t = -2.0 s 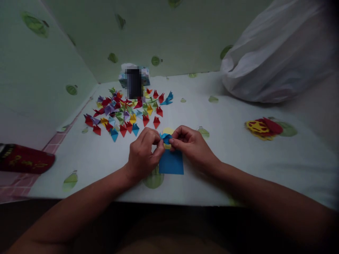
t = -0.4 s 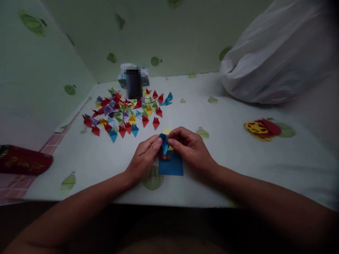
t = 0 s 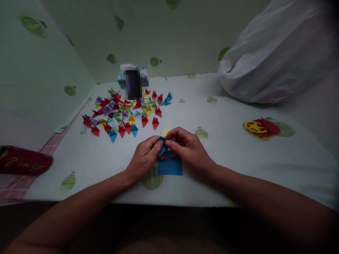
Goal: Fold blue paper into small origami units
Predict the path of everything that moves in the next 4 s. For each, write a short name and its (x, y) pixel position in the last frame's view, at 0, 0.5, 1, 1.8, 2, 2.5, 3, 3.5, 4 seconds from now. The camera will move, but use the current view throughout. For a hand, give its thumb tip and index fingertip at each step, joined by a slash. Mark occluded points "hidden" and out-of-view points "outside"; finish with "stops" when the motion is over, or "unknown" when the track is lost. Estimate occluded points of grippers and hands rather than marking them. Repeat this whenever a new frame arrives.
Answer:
left hand: (167, 141)/(166, 150) (166, 141)/(162, 143) (164, 138)/(166, 141) (167, 141)/(167, 143) (168, 144)/(167, 144) (167, 143)/(165, 147) stops
right hand: (164, 143)/(167, 141) (165, 139)/(166, 142) (166, 139)/(169, 140) (167, 142)/(173, 146) (167, 142)/(172, 147) (166, 143)/(172, 149) (165, 143)/(169, 147) stops

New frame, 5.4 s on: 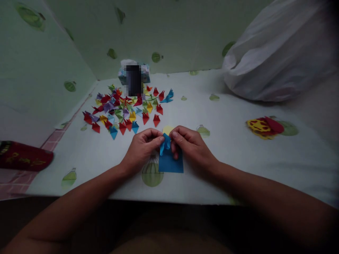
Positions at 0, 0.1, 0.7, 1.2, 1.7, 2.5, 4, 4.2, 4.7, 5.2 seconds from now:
folded blue origami paper: (166, 143) (165, 143) (164, 144) (163, 146) (165, 148) (165, 148) (168, 148) (168, 148) (167, 149) (167, 151)
right hand: (170, 133)/(172, 143) (169, 133)/(172, 142) (165, 136)/(169, 143) (163, 142)/(167, 143) (164, 145)/(169, 144) (166, 144)/(170, 145) (165, 146)/(170, 145) (166, 147)/(170, 146) stops

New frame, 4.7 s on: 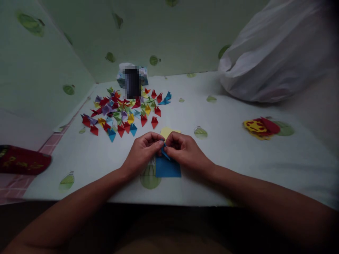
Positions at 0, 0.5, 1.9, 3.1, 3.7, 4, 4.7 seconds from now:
right hand: (165, 149)/(169, 150) (166, 148)/(172, 151) (162, 143)/(167, 147) stops

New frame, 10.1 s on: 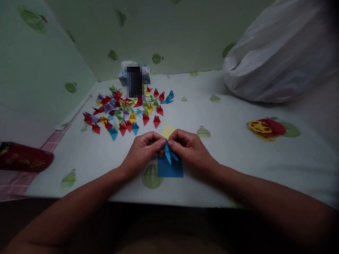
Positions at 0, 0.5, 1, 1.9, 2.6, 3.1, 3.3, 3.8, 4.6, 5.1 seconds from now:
folded blue origami paper: (169, 152) (168, 152) (163, 148) (162, 140) (167, 138) (166, 134) (166, 135) (166, 136) (164, 140) (165, 141)
left hand: (168, 140)/(166, 144) (167, 140)/(164, 145) (162, 136)/(159, 140) (157, 132)/(153, 132) (164, 137)/(161, 136) (162, 136)/(160, 133) (165, 137)/(160, 135) (163, 137)/(160, 137) (163, 136)/(161, 137) (167, 140)/(164, 136)
right hand: (168, 142)/(172, 148) (167, 143)/(170, 148) (164, 146)/(167, 147) (165, 143)/(169, 139) (172, 130)/(174, 132) (168, 137)/(173, 138) (168, 139)/(175, 141) (168, 138)/(170, 142) stops

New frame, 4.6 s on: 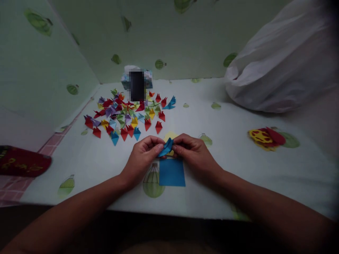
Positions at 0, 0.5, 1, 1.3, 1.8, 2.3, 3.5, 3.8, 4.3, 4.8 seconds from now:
left hand: (166, 144)/(165, 144) (170, 149)/(167, 143) (171, 147)/(168, 148) (171, 148)/(164, 149) (171, 147)/(167, 148) (169, 150)/(168, 147) (166, 151)/(172, 150) (168, 147)/(164, 140) (172, 149)/(172, 148) (168, 146)/(163, 146)

